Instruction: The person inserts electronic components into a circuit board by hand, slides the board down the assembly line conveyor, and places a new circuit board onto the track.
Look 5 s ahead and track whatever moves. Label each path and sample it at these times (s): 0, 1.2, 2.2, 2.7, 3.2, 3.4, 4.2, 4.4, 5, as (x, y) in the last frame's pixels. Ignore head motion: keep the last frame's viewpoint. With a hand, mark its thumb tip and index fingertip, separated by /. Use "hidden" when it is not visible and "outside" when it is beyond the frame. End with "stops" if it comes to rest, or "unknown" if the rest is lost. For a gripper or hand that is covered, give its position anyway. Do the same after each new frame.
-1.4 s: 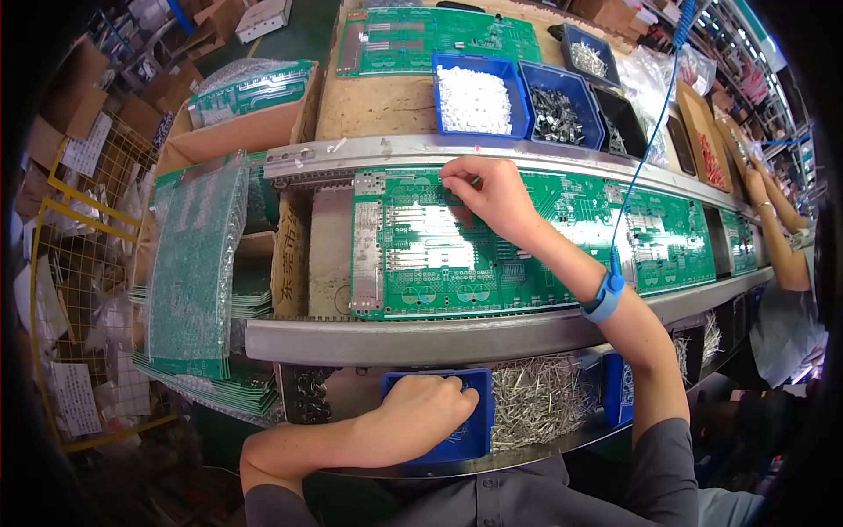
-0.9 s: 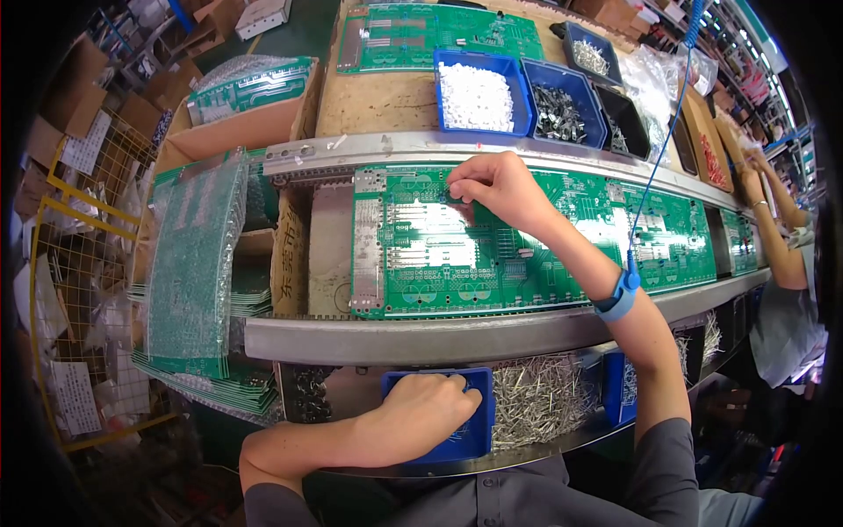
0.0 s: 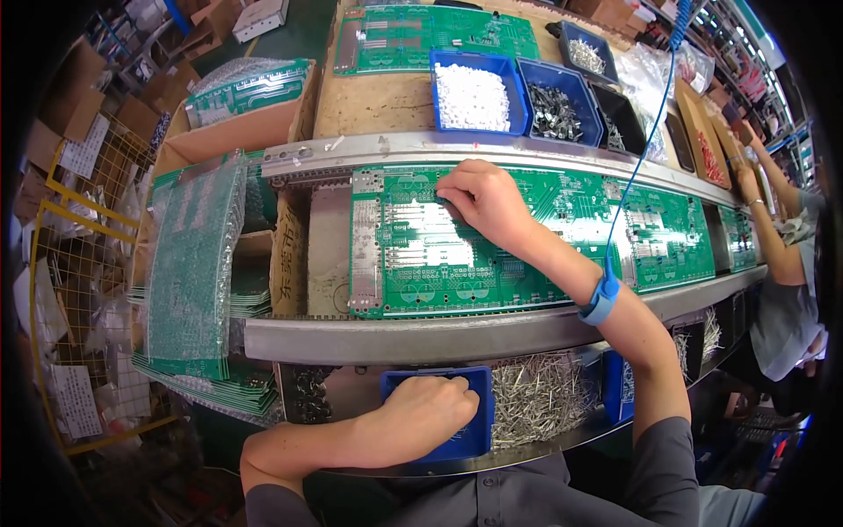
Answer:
small blue capacitor: hidden (430, 244) (430, 201) (434, 199) (433, 200) (437, 197) hidden hidden hidden
left hand: (451, 411)/(452, 405) (415, 246)/(423, 239) (420, 203)/(428, 196) (424, 199)/(432, 192) (424, 200)/(432, 194) (428, 200)/(434, 194) (430, 294)/(435, 289) (425, 425)/(426, 414) (419, 418)/(419, 417)
right hand: (445, 189)/(442, 185) (628, 385)/(633, 374) stops

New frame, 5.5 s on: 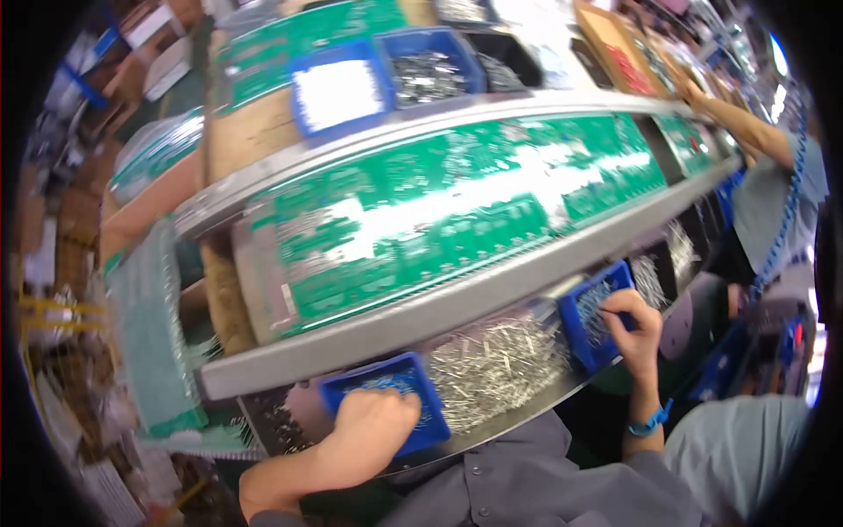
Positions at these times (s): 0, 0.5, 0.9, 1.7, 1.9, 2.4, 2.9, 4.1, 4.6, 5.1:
small blue leaded component: hidden (424, 175) (377, 175) (374, 178) (378, 178) (374, 179) (373, 179) hidden hidden hidden
small blue capacitor: hidden hidden hidden hidden hidden hidden hidden (369, 237) (371, 189) (371, 189)
left hand: (392, 421)/(396, 411) (399, 411)/(402, 399) (401, 415)/(398, 408) (404, 411)/(400, 408) (406, 411)/(403, 406) (405, 413)/(403, 410) (408, 410)/(405, 408) (363, 243)/(364, 240) (362, 188)/(362, 186) (362, 187)/(363, 184)
right hand: (605, 312)/(608, 307) (434, 177)/(427, 171) (383, 176)/(378, 172) (381, 175)/(374, 169) (387, 177)/(377, 174) (380, 177)/(376, 175) (379, 177)/(376, 175) (605, 331)/(606, 320) stops

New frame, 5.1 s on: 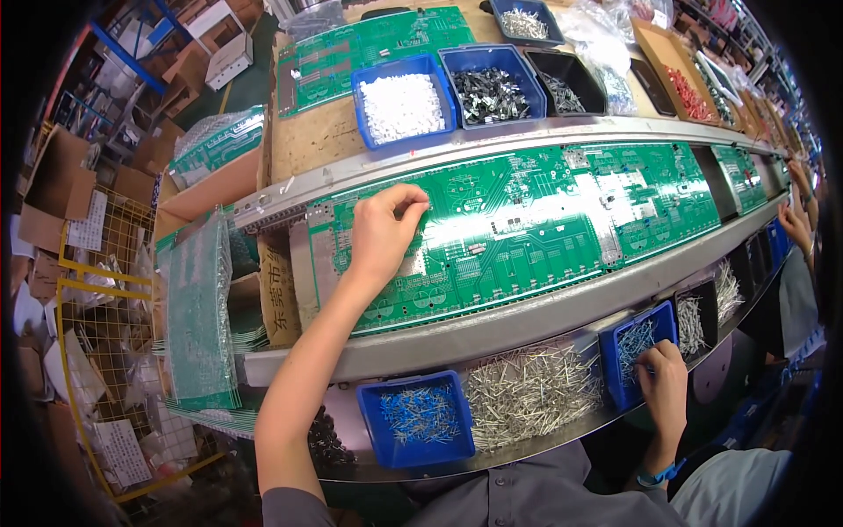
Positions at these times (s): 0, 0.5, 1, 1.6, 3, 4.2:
left hand: (420, 203)/(422, 200) (428, 207)/(427, 203) (446, 347)/(444, 342) (428, 430)/(431, 425) (419, 415)/(420, 411) (342, 297)/(346, 290)
right hand: (642, 366)/(645, 363) (643, 365)/(645, 361) (651, 363)/(648, 357) (651, 358)/(651, 361) (628, 366)/(632, 370) (652, 351)/(651, 355)

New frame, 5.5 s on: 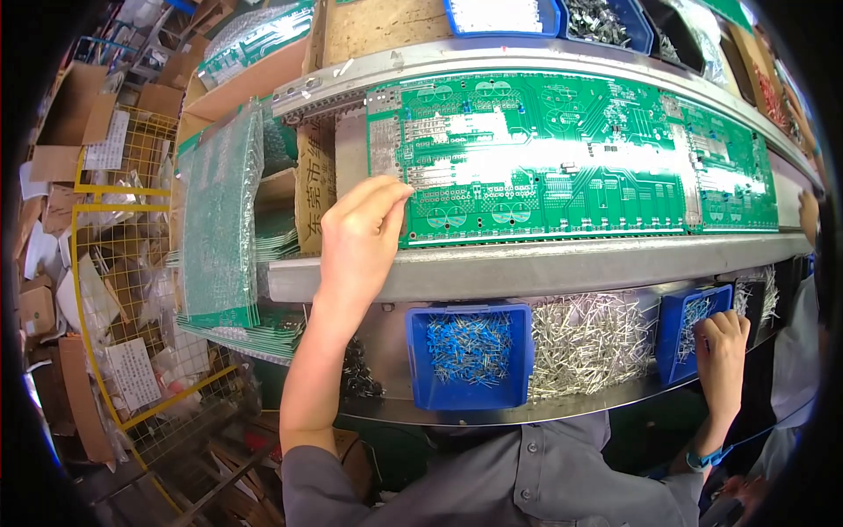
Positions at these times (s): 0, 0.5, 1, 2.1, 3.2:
right hand: (704, 333)/(703, 333) (701, 335)/(701, 334) (700, 337)/(699, 334) (674, 312)/(674, 303) (435, 197)/(426, 190)

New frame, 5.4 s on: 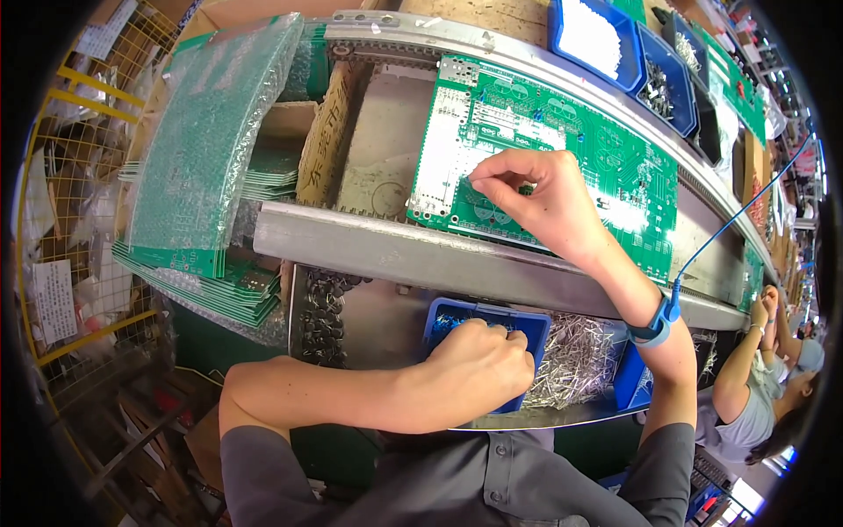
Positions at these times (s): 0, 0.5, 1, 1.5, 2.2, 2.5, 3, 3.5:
left hand: (493, 373)/(491, 370) (493, 369)/(496, 363) (478, 365)/(484, 362) (483, 351)/(486, 346) (482, 345)/(486, 342) (482, 347)/(487, 345) (481, 354)/(487, 348) (496, 322)/(507, 313)
right hand: (482, 184)/(476, 180) (478, 187)/(473, 180) (445, 197)/(446, 185) (564, 286)/(581, 278) (618, 371)/(622, 362) (620, 374)/(623, 365) (621, 381)/(625, 376) (629, 381)/(633, 375)

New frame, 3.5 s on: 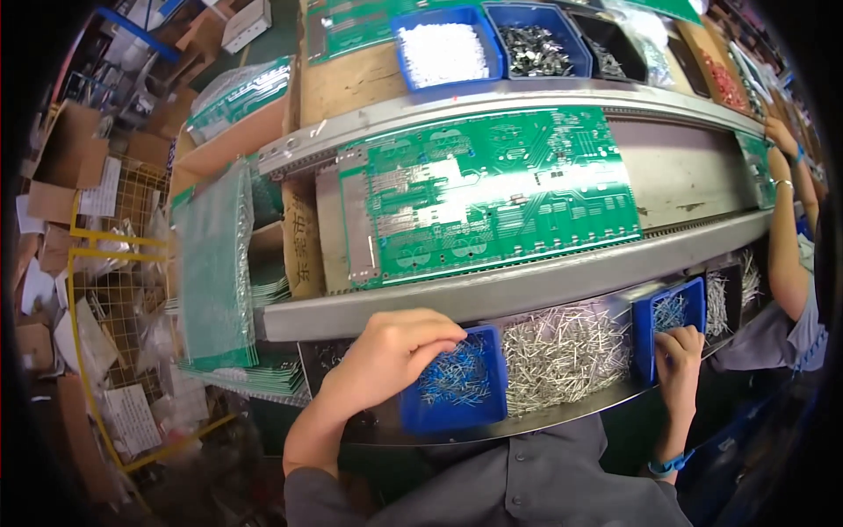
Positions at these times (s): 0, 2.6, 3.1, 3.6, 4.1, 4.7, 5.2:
small blue capacitor: (462, 341) (434, 227) (440, 225) hidden hidden hidden hidden
small blue leaded component: hidden hidden hidden (675, 302) (487, 235) hidden hidden
left hand: (451, 343)/(457, 333) (420, 234)/(428, 221) (425, 235)/(433, 218) (458, 390)/(460, 380) (467, 388)/(470, 383) stops

